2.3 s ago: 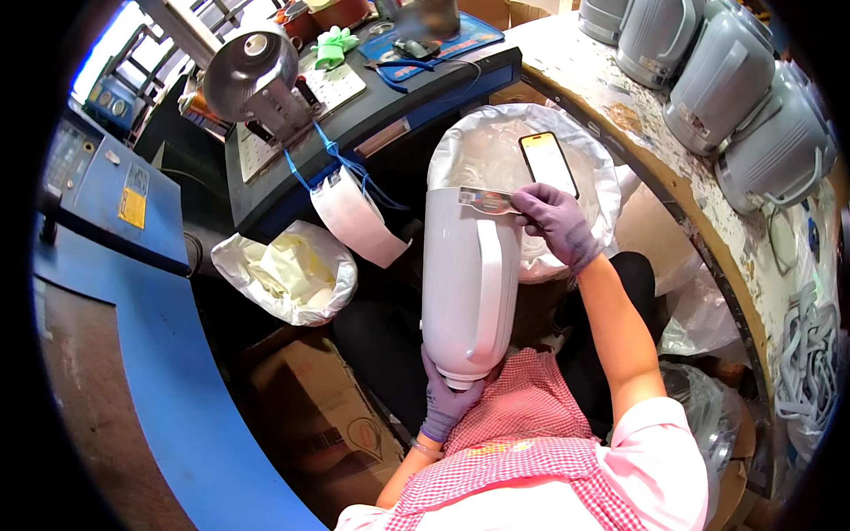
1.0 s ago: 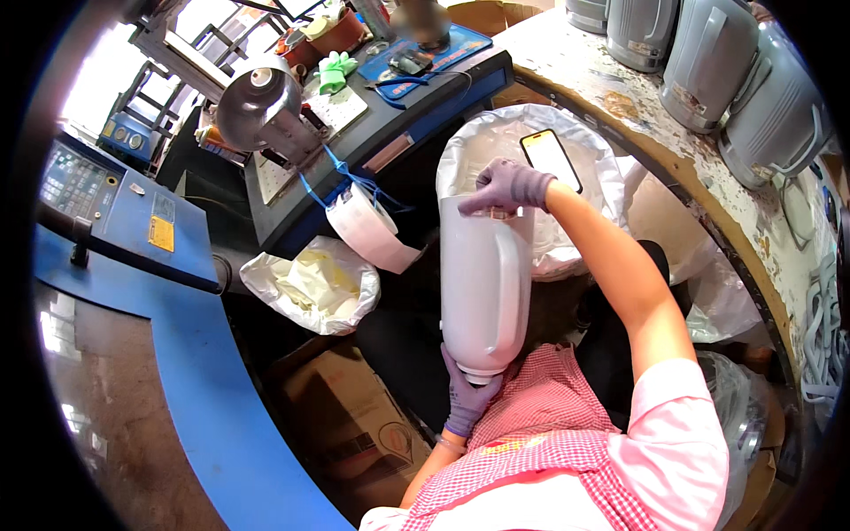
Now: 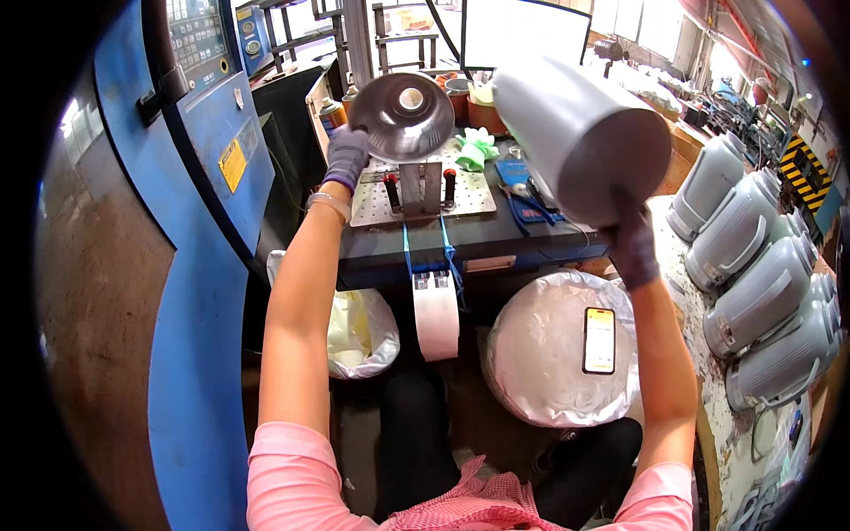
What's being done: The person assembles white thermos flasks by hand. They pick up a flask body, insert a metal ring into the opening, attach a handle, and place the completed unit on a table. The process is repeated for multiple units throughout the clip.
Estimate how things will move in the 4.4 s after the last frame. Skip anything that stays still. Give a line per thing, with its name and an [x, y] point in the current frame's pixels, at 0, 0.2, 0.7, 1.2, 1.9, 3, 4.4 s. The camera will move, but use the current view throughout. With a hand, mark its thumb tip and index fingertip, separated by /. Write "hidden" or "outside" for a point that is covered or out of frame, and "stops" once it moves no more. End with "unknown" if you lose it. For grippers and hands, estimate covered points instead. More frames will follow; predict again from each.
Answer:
white thermos flask body: [580, 137] [506, 99] [432, 130] stops
white thermos flask body: [402, 117] [335, 113] [282, 319] [380, 335] [552, 524] outside outside
gray U-shaped carry handle: [764, 438] [764, 438] hidden hidden [767, 435] [653, 463] [582, 457]
left hand: [375, 128]/[369, 132] [331, 172]/[333, 165] [303, 393]/[295, 378] [377, 439]/[353, 376] [493, 474]/[519, 393] outside/[506, 505] [532, 511]/[539, 511]
right hand: [624, 192]/[609, 193] [533, 131]/[522, 139] [467, 155]/[475, 141] [506, 305]/[475, 266] [753, 453]/[767, 443] [642, 492]/[628, 493] [630, 495]/[610, 493]

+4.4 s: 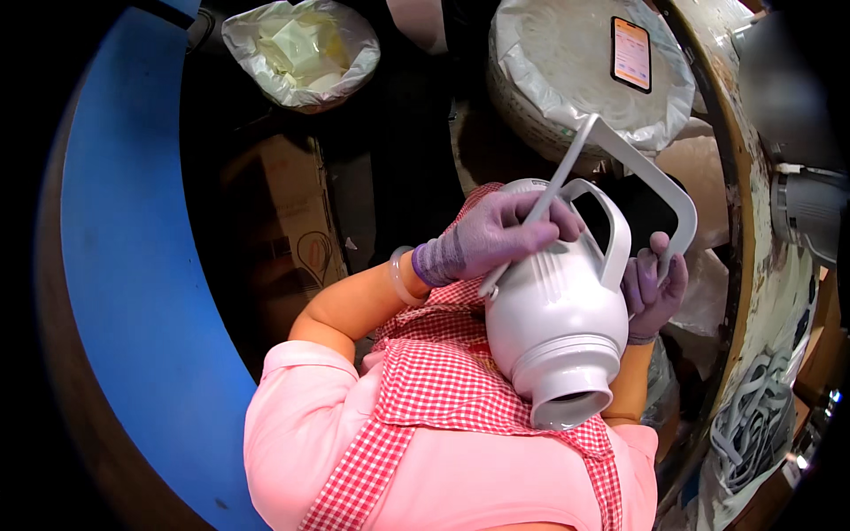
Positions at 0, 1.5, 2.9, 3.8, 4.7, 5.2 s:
white thermos flask body: [555, 305] [520, 181] [695, 247] [590, 132] [619, 232] [582, 147]
gray U-shaped carry handle: [622, 149] [317, 186] [377, 207] [317, 140] [358, 112] [310, 85]
flask base with shiny metal ring: hidden [585, 421] [753, 313] [740, 263] [709, 338] [704, 273]
left hand: [552, 232]/[561, 238] [410, 124]/[417, 80] [480, 163]/[478, 101] [415, 86]/[398, 32] [431, 101]/[455, 92] [374, 77]/[372, 37]
right hand: [678, 250]/[656, 234] [587, 384]/[598, 399] [721, 362]/[741, 313] [740, 320]/[743, 275] [696, 378]/[729, 352] [671, 314]/[722, 285]

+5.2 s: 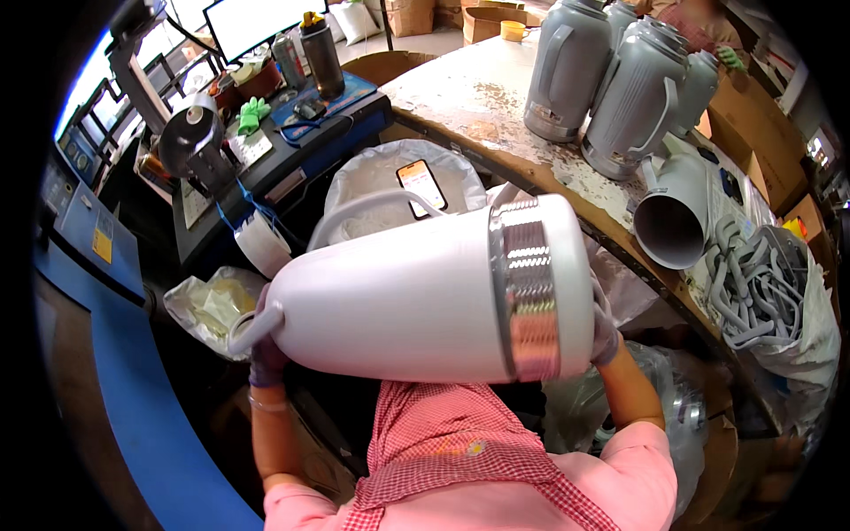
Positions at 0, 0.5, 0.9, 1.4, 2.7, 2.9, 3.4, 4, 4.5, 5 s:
white thermos flask body: [190, 135] [190, 135] [190, 135] [190, 135] [190, 135] [190, 135] [190, 135] [190, 135] [192, 137] [137, 280]
white thermos flask body: [385, 299] [410, 397] [430, 275] [570, 91] [554, 52] stops
white thermos flask body with folded handle: [673, 212] [673, 212] [673, 212] [673, 212] [673, 212] [681, 210] [696, 194] [338, 217] [314, 86] [207, 99]
gray U-shaped carry handle: [244, 339] [176, 298] [270, 286] [536, 75] hidden hidden hidden hidden hidden hidden
flask base with shiny metal ring: [542, 288] [537, 387] [542, 275] [537, 179] [543, 108] stops
left hand: [278, 320]/[264, 293] [276, 467]/[252, 389] [294, 282]/[260, 243] [372, 323]/[341, 271] [339, 324]/[321, 287] [351, 325]/[335, 284] [414, 335]/[401, 263] [284, 282]/[295, 243] [173, 164]/[171, 165] [199, 330]/[188, 338]
right hand: [536, 337]/[544, 286] [473, 341]/[472, 325] [586, 301]/[550, 308] [575, 126]/[591, 113] [622, 148]/[606, 138] [701, 246]/[676, 234] [588, 314]/[603, 297] [449, 275]/[448, 213] [388, 84]/[391, 84] [240, 79]/[236, 66]

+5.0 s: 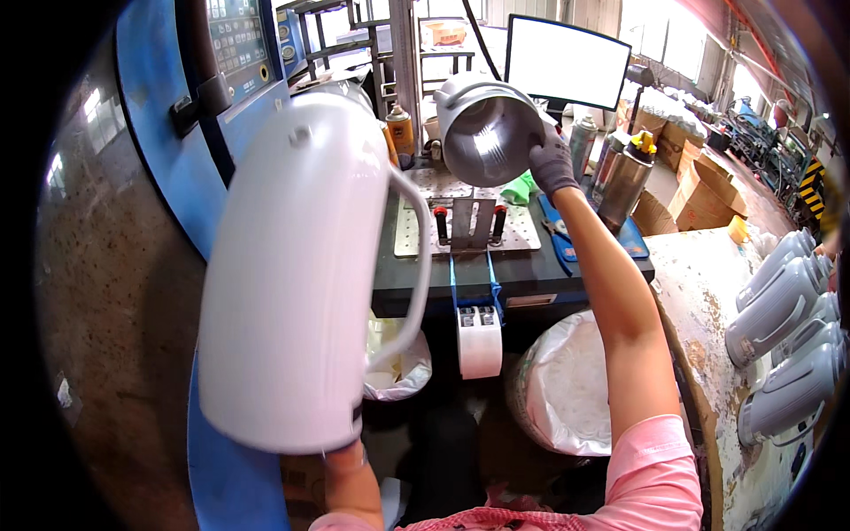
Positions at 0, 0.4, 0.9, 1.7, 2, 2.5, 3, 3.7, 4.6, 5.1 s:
white thermos flask body: [299, 272] [341, 364] [321, 366] [522, 456] [523, 503] outside outside outside outside outside
white thermos flask body with folded handle: [489, 129] [466, 159] [461, 164] stops
gray U-shaped carry handle: hidden hidden hidden hidden hidden hidden [745, 529] [583, 502] [570, 450] [612, 478]
left hand: [345, 376]/[322, 368] [326, 453]/[304, 448] [322, 463]/[294, 453] [415, 503]/[429, 440] [494, 427]/[514, 384] [346, 497]/[391, 479] outside outside outside outside/[563, 510]
right hand: [540, 141]/[538, 121] [508, 172]/[513, 142] [499, 189]/[523, 151] [586, 415]/[545, 402] [569, 476]/[568, 440] unknown

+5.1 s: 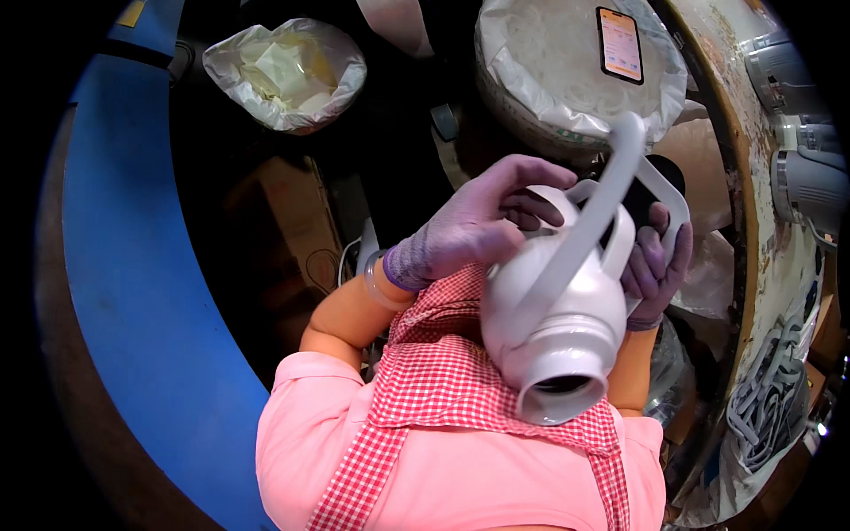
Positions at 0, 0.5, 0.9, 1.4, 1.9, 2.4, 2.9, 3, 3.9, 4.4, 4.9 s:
white thermos flask body: [555, 305] [538, 309] [554, 288] [551, 129] [637, 284] [655, 376] [647, 337] [646, 338] [660, 356] [691, 336] [663, 365]
gray U-shaped carry handle: [630, 146] [618, 151] [647, 127] [311, 169] [510, 327] [580, 357] [577, 314] [584, 302] [586, 289] [610, 310] [602, 313]
clear plastic bag of metal rings: [650, 388] [650, 388] [650, 388] [650, 388] [585, 416] [600, 414] [617, 409] [619, 408] [617, 398] [584, 390] [602, 408]
brown cardboard container: [666, 510] [666, 510] [666, 510] [666, 510] [666, 510] [671, 476] [674, 447] [673, 450] [635, 463] [616, 468] [616, 468]
left hand: [530, 230]/[560, 196] [535, 221]/[543, 225] [503, 190]/[504, 118] [389, 58]/[404, 6] [585, 258]/[630, 178] [639, 336]/[682, 311] [639, 305]/[669, 285] [642, 310]/[669, 286] [655, 291]/[674, 272] [668, 295]/[673, 273] [661, 319]/[675, 297]
right hand: [688, 227]/[653, 198] [653, 269]/[653, 220] [666, 253]/[646, 204] [616, 397]/[633, 394] [602, 500]/[595, 511] [623, 472]/[622, 475] [613, 394]/[617, 401] [629, 425]/[633, 432] [713, 429]/[708, 436] [617, 449]/[611, 454] [646, 471]/[643, 478]

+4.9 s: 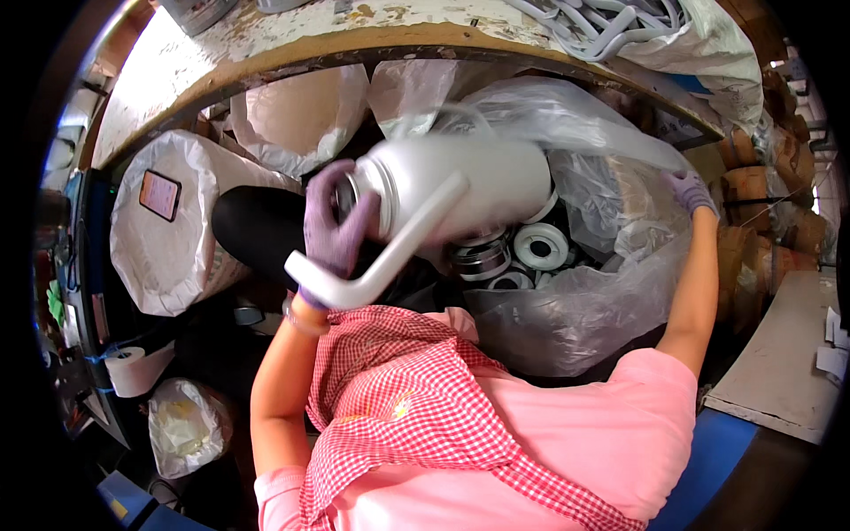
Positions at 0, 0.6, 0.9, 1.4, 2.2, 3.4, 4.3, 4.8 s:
white thermos flask body: [449, 186] [437, 134] [445, 150] [435, 163] [421, 130] [220, 266] [217, 293] [228, 312]
gray U-shaped carry handle: [335, 292] [350, 251] [342, 274] [324, 290] [348, 244] [236, 427] [213, 418] [213, 415]
flask base with shiny metal ring: outside outside outside outside hidden outside [197, 211] [177, 262]
clear plastic bag of metal rings: [558, 226] [585, 227] [581, 219] [533, 235] [506, 228] [427, 232] stops
left hand: [367, 202]/[352, 174] [371, 181]/[352, 158] [372, 197]/[349, 167] [343, 206]/[320, 177] [364, 171]/[335, 149] [195, 378]/[186, 362] [210, 360]/[191, 349] [205, 362]/[209, 338]
right hand: [662, 176]/[673, 179] [680, 213]/[699, 177] [615, 227]/[639, 176] [547, 209]/[551, 202] [522, 251]/[522, 228] outside [311, 270]/[278, 164] [308, 267]/[261, 206]

